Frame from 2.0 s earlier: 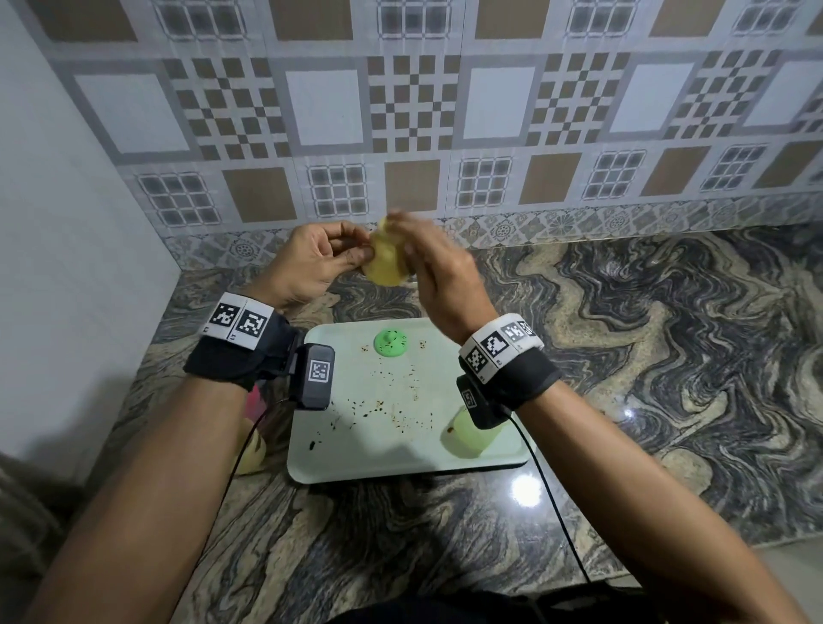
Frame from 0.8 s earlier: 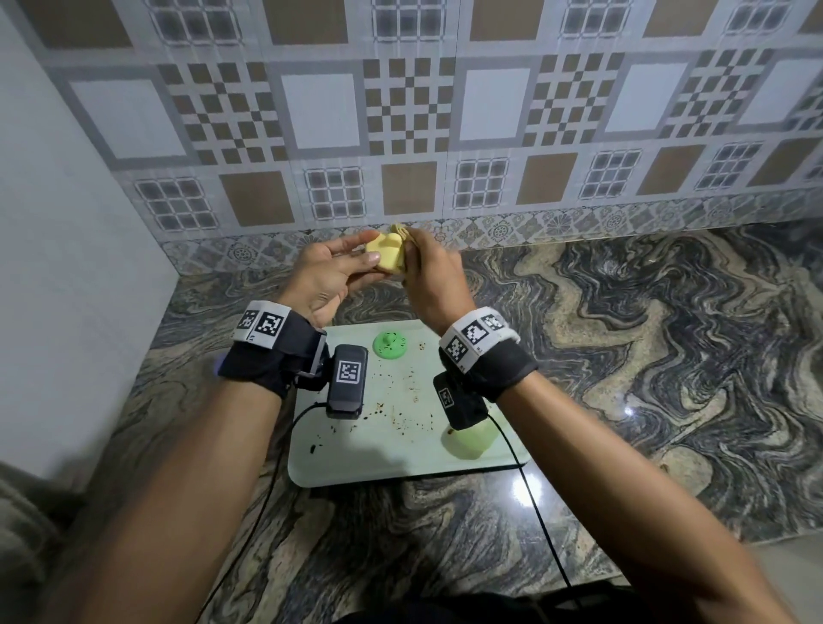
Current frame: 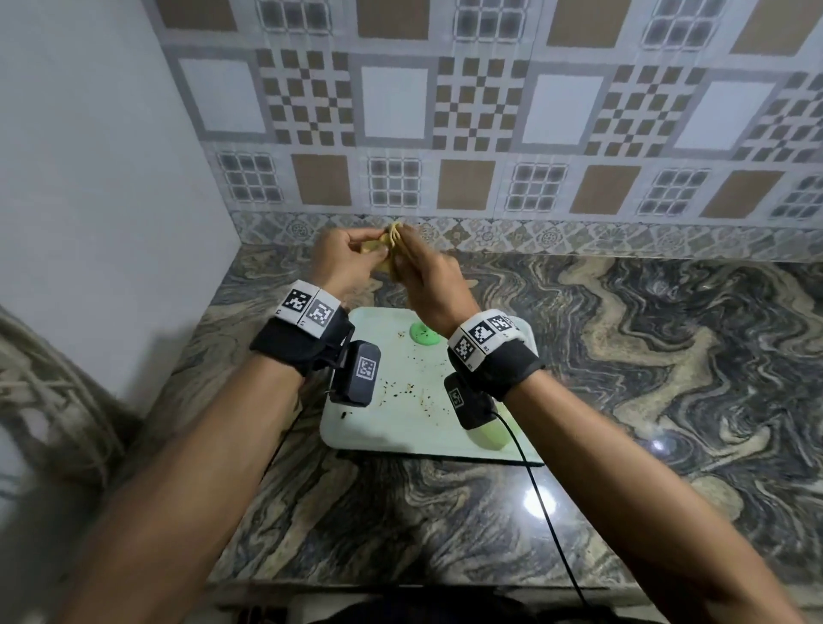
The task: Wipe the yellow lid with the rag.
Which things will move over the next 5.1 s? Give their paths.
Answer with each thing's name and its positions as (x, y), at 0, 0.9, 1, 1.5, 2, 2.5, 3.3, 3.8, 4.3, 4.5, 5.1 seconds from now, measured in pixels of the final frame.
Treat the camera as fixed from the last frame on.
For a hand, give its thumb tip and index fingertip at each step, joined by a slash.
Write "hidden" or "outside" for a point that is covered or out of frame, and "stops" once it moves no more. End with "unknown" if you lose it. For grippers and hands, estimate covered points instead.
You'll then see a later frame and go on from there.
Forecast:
yellow lid: (378, 252) (279, 391) (281, 390) (282, 391) (297, 387) (311, 382) (320, 380) (321, 362) (288, 401) (287, 409) (269, 406)
yellow rag: (395, 244) (389, 331) (396, 333) (403, 338) (455, 332) (507, 349) (485, 335) (442, 345) (390, 417) stops
left hand: (388, 249)/(385, 230) (285, 394)/(266, 389) (287, 391)/(270, 387) (289, 386)/(274, 386) (290, 374)/(261, 375) (283, 400)/(274, 409) (305, 370)/(322, 361) (323, 363)/(311, 357) (286, 408)/(271, 403) (281, 416)/(272, 421) (292, 411)/(275, 407)
right hand: (402, 258)/(394, 230) (406, 345)/(386, 329) (416, 346)/(396, 329) (423, 355)/(405, 330) (470, 349)/(453, 329) (521, 357)/(507, 336) (499, 350)/(483, 326) (455, 355)/(440, 336) (399, 427)/(391, 422) stops

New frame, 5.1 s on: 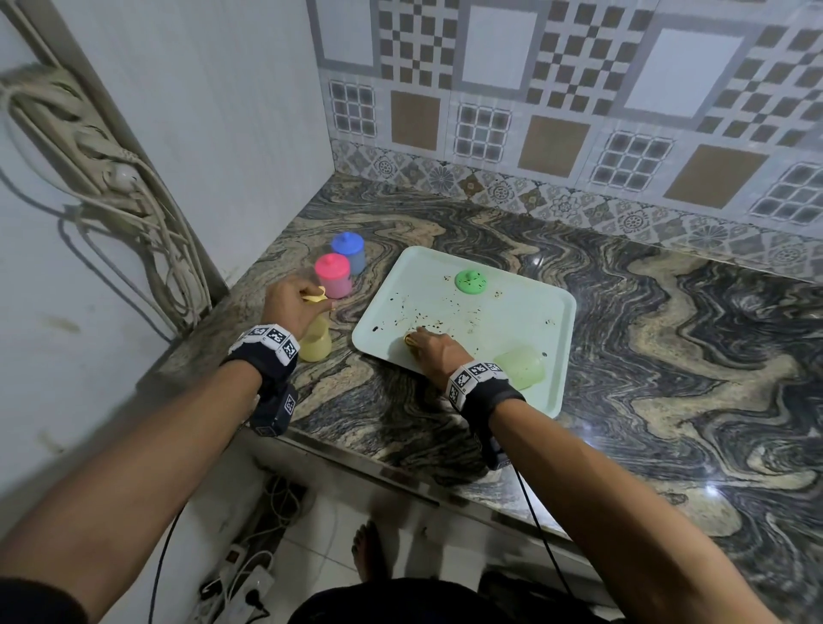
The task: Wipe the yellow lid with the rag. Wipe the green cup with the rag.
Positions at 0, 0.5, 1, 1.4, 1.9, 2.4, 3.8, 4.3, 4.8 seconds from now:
yellow lid: (315, 296) (299, 303) (304, 318) (311, 323) (316, 317) (322, 312) (321, 288) stops
yellow rag: (411, 341) (407, 342) (411, 346) (419, 345) (415, 328) (416, 319) (547, 323) (590, 363) (544, 268)
pale green cup: (519, 368) (519, 368) (519, 368) (519, 368) (519, 368) (519, 368) (519, 368) (530, 359) (533, 266)
yellow cup: (315, 341) (315, 341) (315, 341) (315, 359) (324, 348) (323, 335) (325, 306) stops
left hand: (332, 307)/(320, 300) (303, 301)/(300, 289) (307, 311)/(295, 308) (315, 324)/(305, 317) (324, 332)/(311, 316) (331, 329)/(317, 308) (456, 353)/(490, 315) (516, 378)/(548, 338) (542, 305)/(553, 266)
right hand: (420, 353)/(410, 344) (413, 351)/(405, 341) (422, 358)/(417, 338) (432, 360)/(424, 340) (428, 342)/(415, 324) (427, 332)/(418, 316) (546, 339)/(548, 317) (590, 391)/(597, 355) (543, 283)/(552, 255)

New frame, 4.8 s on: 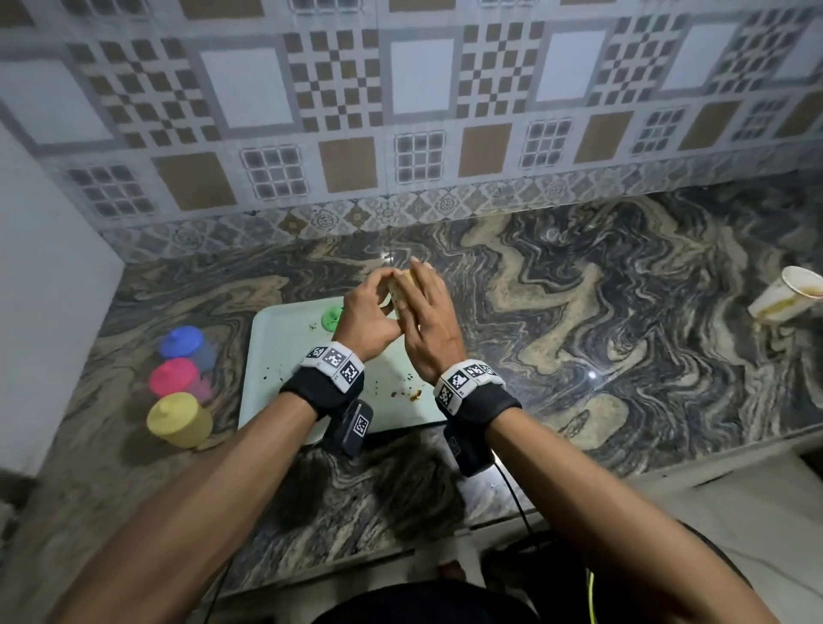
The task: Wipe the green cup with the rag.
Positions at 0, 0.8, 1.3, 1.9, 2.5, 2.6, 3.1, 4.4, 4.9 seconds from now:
yellow rag: (397, 286) (402, 233) (366, 199) (376, 196) (362, 178) (364, 176) (384, 186) (376, 201) (379, 271)
pale green cup: (387, 296) (380, 251) (348, 229) (351, 214) (354, 200) (356, 200) (360, 202) (362, 226) (372, 293)
left hand: (412, 319)/(404, 279) (402, 271)/(369, 210) (362, 252)/(331, 192) (365, 245)/(328, 193) (378, 231)/(344, 188) (376, 232)/(347, 184) (378, 230)/(344, 183) (387, 253)/(357, 211) (396, 311)/(377, 266)
right hand: (404, 300)/(399, 270) (406, 236)/(402, 216) (371, 214)/(366, 187) (390, 184)/(378, 196) (368, 190)/(362, 162) (374, 186)/(364, 159) (391, 190)/(380, 171) (383, 214)/(384, 185) (389, 288)/(381, 256)

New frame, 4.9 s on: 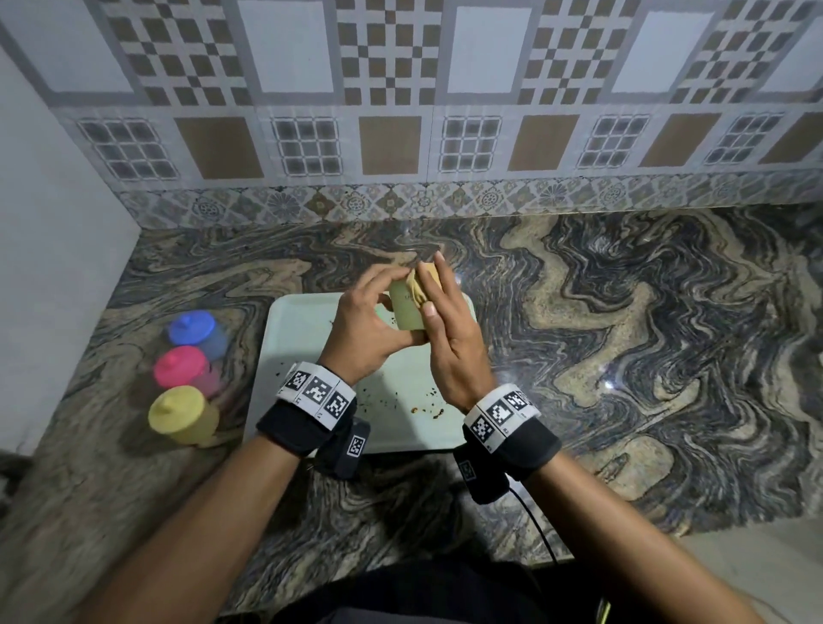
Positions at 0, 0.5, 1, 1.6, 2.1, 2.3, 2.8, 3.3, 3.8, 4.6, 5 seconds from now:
yellow rag: (419, 283) (440, 291) (440, 271) (433, 270) (428, 277) (426, 278) (448, 260) (464, 252) (457, 248) (442, 233) (428, 237)
pale green cup: (406, 305) (418, 312) (414, 290) (412, 284) (409, 291) (409, 289) (422, 274) (432, 276) (430, 283) (421, 275) (407, 264)
left hand: (433, 330)/(416, 276) (433, 348)/(418, 287) (426, 333)/(414, 262) (421, 302)/(406, 246) (410, 302)/(407, 260) (419, 308)/(411, 265) (433, 286)/(416, 238) (424, 276)/(423, 247) (443, 283)/(426, 249) (426, 291)/(405, 236) (428, 290)/(405, 231)
right hand: (429, 304)/(423, 265) (442, 305)/(441, 267) (442, 286)/(443, 246) (438, 286)/(442, 244) (433, 295)/(438, 251) (436, 292)/(438, 250) (450, 279)/(457, 237) (467, 265)/(471, 229) (467, 263)/(472, 225) (450, 248)/(441, 217) (438, 253)/(427, 218)

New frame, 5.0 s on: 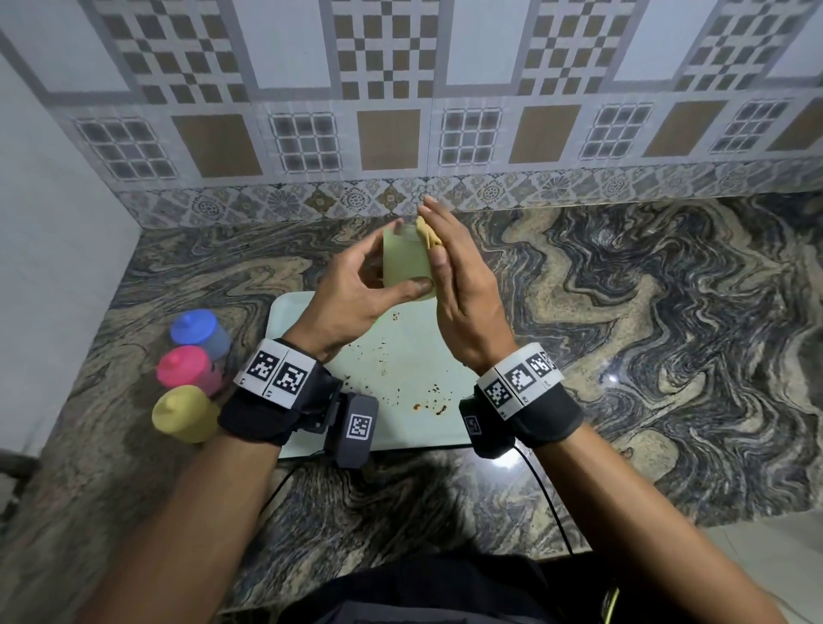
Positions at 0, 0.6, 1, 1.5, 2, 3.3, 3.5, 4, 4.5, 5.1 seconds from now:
yellow rag: (427, 233) (437, 229) (435, 242) (437, 236) (435, 239) (408, 267) (369, 299) (266, 361) (243, 415) (348, 330)
pale green cup: (406, 260) (409, 258) (401, 259) (406, 255) (404, 253) (381, 293) (343, 328) (197, 439) (177, 480) (175, 479)
left hand: (428, 286)/(404, 227) (415, 281)/(403, 236) (417, 280)/(397, 229) (410, 264)/(394, 232) (422, 272)/(398, 206) (385, 304)/(347, 252) (382, 331)/(329, 277) (194, 460)/(160, 409) (199, 493)/(148, 478) (301, 365)/(270, 341)
right hand: (437, 249)/(426, 213) (443, 243)/(433, 206) (441, 244)/(429, 210) (443, 236)/(432, 201) (440, 238)/(433, 203) (414, 272)/(395, 242) (384, 303)/(361, 274) (246, 371)/(255, 342) (240, 422)/(240, 384) (351, 337)/(343, 313)

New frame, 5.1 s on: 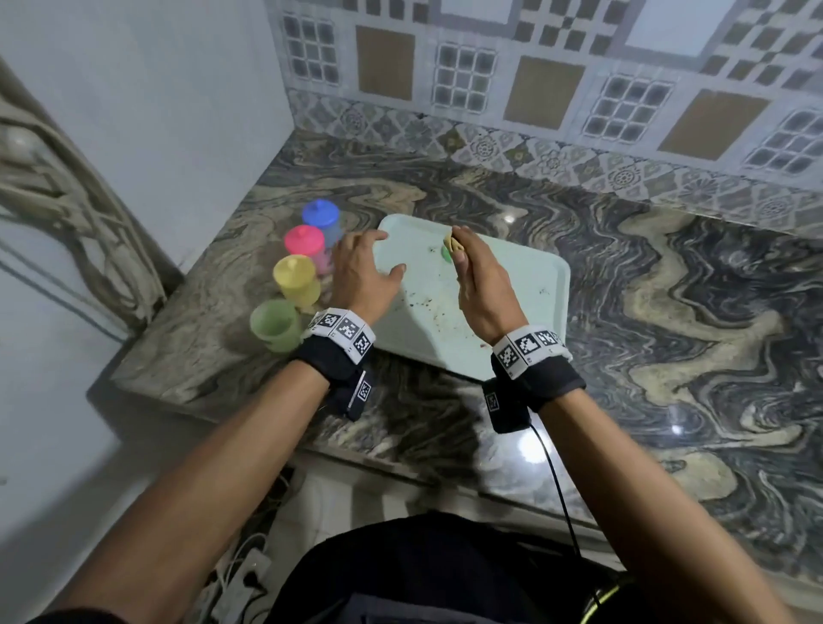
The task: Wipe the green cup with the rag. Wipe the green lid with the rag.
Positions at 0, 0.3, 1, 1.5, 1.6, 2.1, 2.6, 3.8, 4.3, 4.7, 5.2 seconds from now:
yellow rag: (454, 246) (514, 237) (521, 220) (507, 184) (509, 179) (537, 172) (522, 178) (540, 166) (550, 168) (532, 165) (555, 134)
green lid: (446, 252) (446, 252) (494, 216) (487, 181) (487, 186) (496, 185) (501, 179) (518, 154) (521, 154) (521, 128) (528, 137)
left hand: (401, 267)/(382, 238) (465, 266)/(446, 230) (497, 241)/(487, 206) (489, 208)/(481, 170) (486, 209)/(484, 167) (479, 207)/(493, 163) (494, 196)/(500, 159) (498, 146)/(509, 134) (508, 163)/(512, 133) (516, 148)/(509, 122) (504, 145)/(510, 121)
right hand: (456, 251)/(454, 231) (520, 242)/(516, 226) (517, 220)/(521, 210) (503, 198)/(511, 171) (510, 190)/(515, 167) (536, 175)/(540, 155) (526, 194)/(529, 162) (526, 184)/(554, 139) (538, 196)/(558, 141) (512, 199)/(538, 145) (549, 180)/(558, 118)

